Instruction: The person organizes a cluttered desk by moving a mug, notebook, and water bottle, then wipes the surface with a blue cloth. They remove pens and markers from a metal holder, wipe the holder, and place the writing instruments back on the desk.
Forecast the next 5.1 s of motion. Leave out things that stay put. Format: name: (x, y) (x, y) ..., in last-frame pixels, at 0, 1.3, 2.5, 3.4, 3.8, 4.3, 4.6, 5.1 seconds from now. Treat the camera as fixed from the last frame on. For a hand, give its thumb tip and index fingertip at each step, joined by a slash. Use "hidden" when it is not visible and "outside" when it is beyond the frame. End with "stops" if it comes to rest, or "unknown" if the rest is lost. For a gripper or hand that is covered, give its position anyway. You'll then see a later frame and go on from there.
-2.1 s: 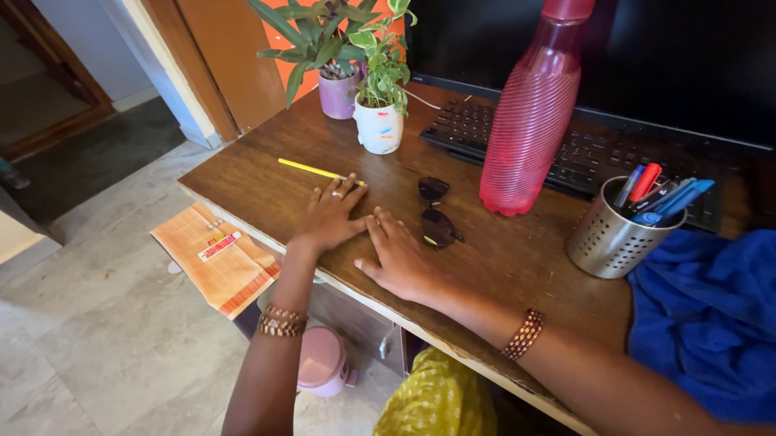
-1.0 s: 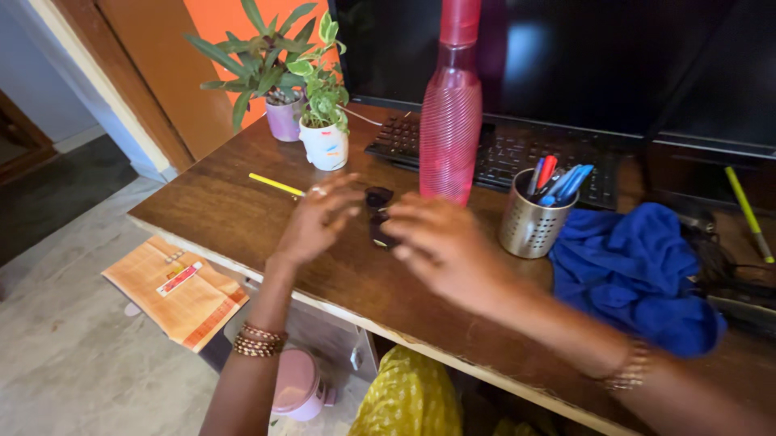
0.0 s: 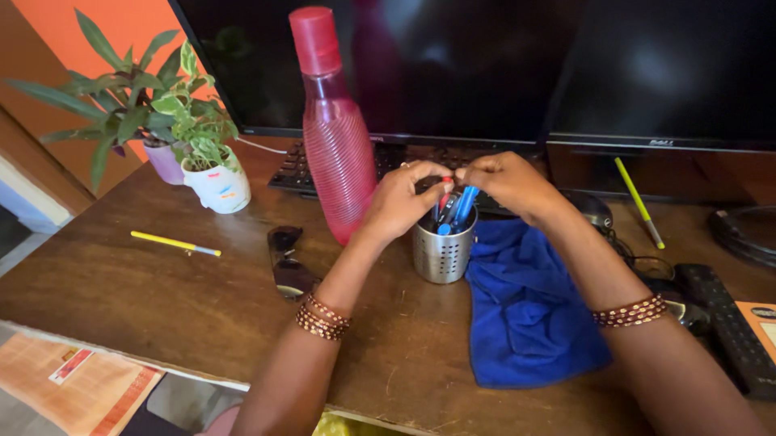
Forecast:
red marker pen body: (443, 202) (427, 195) (387, 212) (352, 226) (334, 246) (309, 214) (319, 215) (294, 257)
red marker cap: (446, 185) (381, 135) (357, 139) (335, 173) (315, 181) (287, 184) (299, 185) (216, 199)
left hand: (449, 186)/(447, 175) (373, 135)/(387, 113) (346, 118)/(363, 111) (326, 155)/(341, 152) (300, 159)/(333, 164) (276, 158)/(300, 167) (290, 161)/(311, 169) (192, 188)/(209, 184)
right hand: (460, 174)/(456, 183) (417, 184)/(417, 155) (384, 199)/(377, 213) (345, 234)/(351, 234) (339, 242)/(326, 266) (311, 233)/(315, 252) (318, 231)/(321, 248) (312, 281)/(322, 292)

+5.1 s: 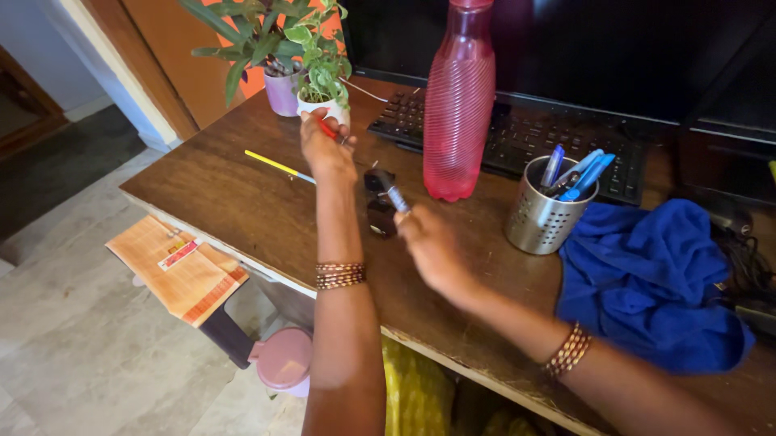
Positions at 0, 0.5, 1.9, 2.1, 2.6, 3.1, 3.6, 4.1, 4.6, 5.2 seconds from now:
red marker pen body: (394, 195) (429, 203) (401, 150) stops
red marker cap: (326, 127) (338, 138) hidden (338, 173) stops
blue pen body: (582, 183) (582, 183) (582, 183) (582, 183) (582, 183) (582, 183) (591, 168) (591, 123) (568, 186) (566, 173)
translucent blue pen cap: (600, 165) (600, 165) (600, 165) (600, 165) (600, 165) (600, 165) (613, 130) (569, 73) (561, 108) (561, 115)
left hand: (306, 112)/(321, 111) (346, 141)/(334, 136) (352, 157)/(344, 139) (376, 128)/(378, 96) (607, 126)/(620, 115) (561, 108)/(576, 101) (607, 145)/(617, 111) (565, 79)/(572, 52) (553, 76)/(599, 71) (562, 75)/(595, 82)
right hand: (405, 222)/(410, 235) (430, 223)/(429, 197) (405, 247)/(391, 219) (498, 240)/(465, 205) (634, 171)/(638, 144) (608, 159)/(609, 154) (625, 124)/(629, 114) (587, 150)/(591, 123) (571, 187)/(542, 182) (563, 179)/(541, 183)

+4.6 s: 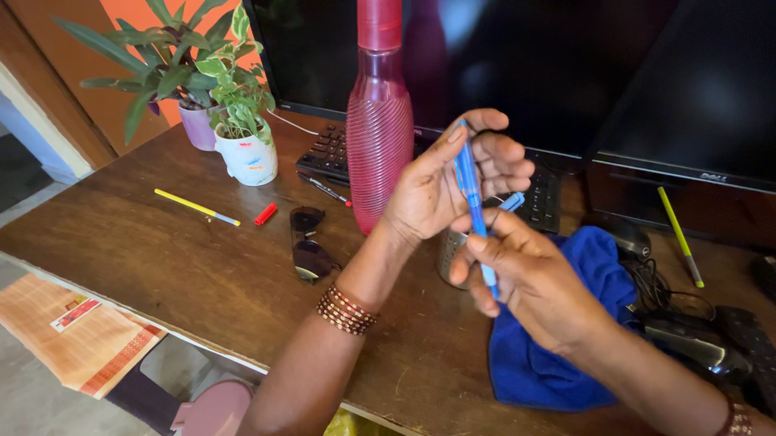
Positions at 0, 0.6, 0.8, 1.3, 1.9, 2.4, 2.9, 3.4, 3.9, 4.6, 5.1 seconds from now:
blue pen body: (480, 233) (479, 217) (482, 215) (486, 215) (489, 228) (485, 228) (421, 273) (428, 277) (402, 307) (380, 331) (377, 338)
translucent blue pen cap: (466, 157) (469, 162) (470, 161) (473, 160) (485, 160) (478, 158) (375, 112) (409, 119) (393, 203) (228, 278) (220, 281)
left hand: (456, 126)/(497, 122) (466, 124)/(497, 131) (466, 124)/(494, 132) (474, 121)/(497, 127) (461, 123)/(530, 124) (472, 123)/(502, 126) (353, 70)/(375, 66) (409, 84)/(427, 82) (399, 212)/(400, 202) (247, 279)/(234, 253) (219, 268)/(197, 244)
right hand: (482, 234)/(457, 228) (478, 224)/(459, 227) (478, 224)/(462, 225) (477, 225)/(466, 225) (505, 229)/(470, 243) (493, 230)/(460, 235) (424, 299)/(416, 308) (426, 287)/(422, 290) (404, 320)/(406, 306) (393, 351)/(388, 319) (389, 357)/(387, 320)

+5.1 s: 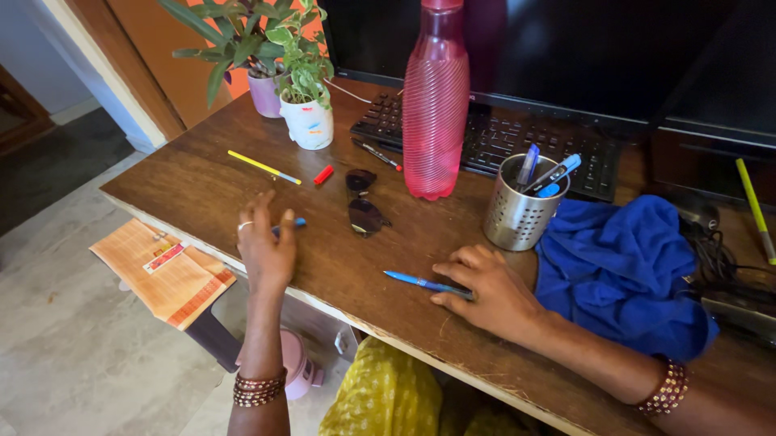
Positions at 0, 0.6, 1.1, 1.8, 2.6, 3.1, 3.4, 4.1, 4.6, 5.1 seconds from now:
blue pen body: (428, 285) (369, 273) (380, 272) stops
blue cloth: (622, 276) (622, 276) (622, 276) (620, 287) outside outside outside outside hidden hidden
light blue pen body: (544, 179) (544, 179) (544, 179) (544, 179) (544, 179) (544, 179) (544, 179) (544, 179) (544, 179) (563, 152)
light blue pen cap: (569, 163) (569, 163) (569, 163) (569, 163) (569, 163) (569, 163) (569, 163) (569, 163) (579, 140) (592, 112)
left hand: (287, 214)/(269, 192) (243, 217)/(219, 199) (307, 218)/(288, 191) (401, 295)/(394, 247) (405, 286)/(394, 242) (403, 280)/(390, 239) (395, 282)/(386, 244) (559, 204)/(564, 167) (586, 180)/(567, 177) (590, 116)/(587, 108)
right hand: (438, 303)/(437, 270) (383, 288)/(388, 273) (529, 273)/(524, 252) (677, 226)/(686, 220) outside outside outside (698, 336)/(681, 283) (639, 103)/(649, 69) (606, 125)/(589, 121)

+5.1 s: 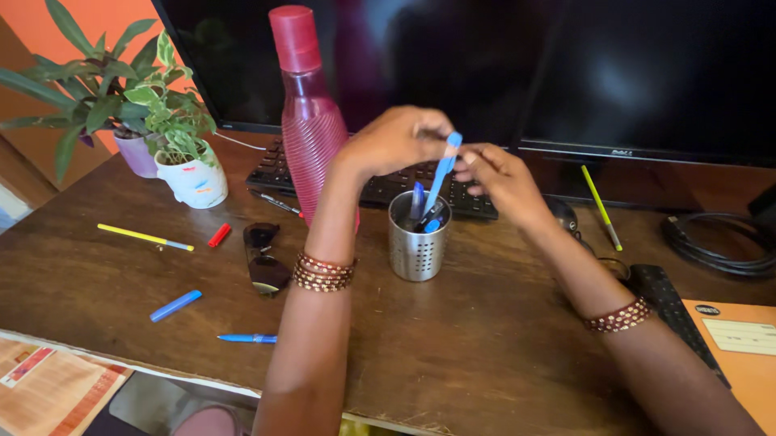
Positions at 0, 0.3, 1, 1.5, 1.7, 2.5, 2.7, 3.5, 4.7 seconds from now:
light blue pen body: (436, 185) (474, 164) (500, 169) (485, 184) (486, 193) (501, 184) (493, 198) (407, 219) outside
light blue pen cap: (451, 148) (483, 109) (526, 57) (498, 72) (497, 63) (505, 95) (502, 99) (273, 42) outside
left hand: (450, 151)/(449, 144) (480, 111)/(481, 109) (536, 61)/(558, 79) (519, 56)/(527, 79) (515, 62)/(521, 77) (509, 61)/(534, 86) (497, 46)/(546, 95) (241, 15)/(275, 20) outside
right hand: (469, 155)/(457, 152) (496, 129)/(464, 131) (513, 134)/(491, 148) (490, 153)/(468, 154) (490, 163)/(472, 158) (506, 166)/(479, 147) (510, 173)/(462, 172) (409, 225)/(382, 214) outside

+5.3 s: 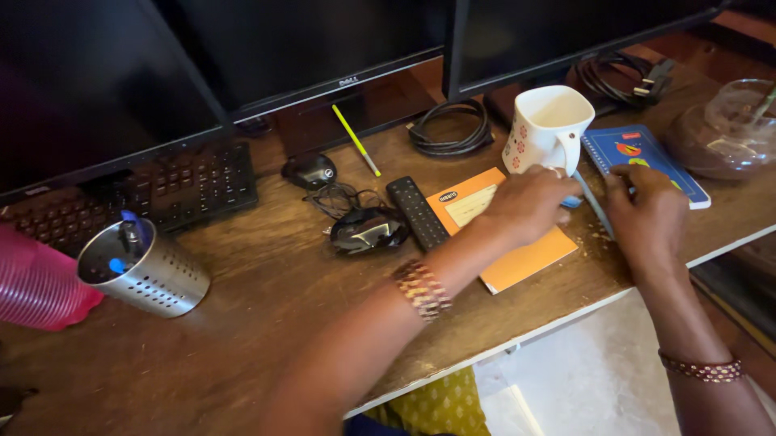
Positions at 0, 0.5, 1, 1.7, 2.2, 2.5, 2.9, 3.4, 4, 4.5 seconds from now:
light blue pen cap: (570, 202) (553, 192) hidden hidden hidden hidden hidden hidden hidden hidden
black capped pen: (129, 240) (129, 240) (129, 240) (141, 235) outside outside outside outside outside outside
left hand: (566, 219)/(578, 195) (307, 184)/(308, 163) outside (136, 227)/(137, 217) outside outside outside outside outside outside
right hand: (612, 178)/(618, 174) (625, 190)/(623, 183) (419, 251)/(424, 220) (34, 167)/(6, 144) (79, 155)/(69, 140) (4, 192)/(5, 184) outside outside outside outside

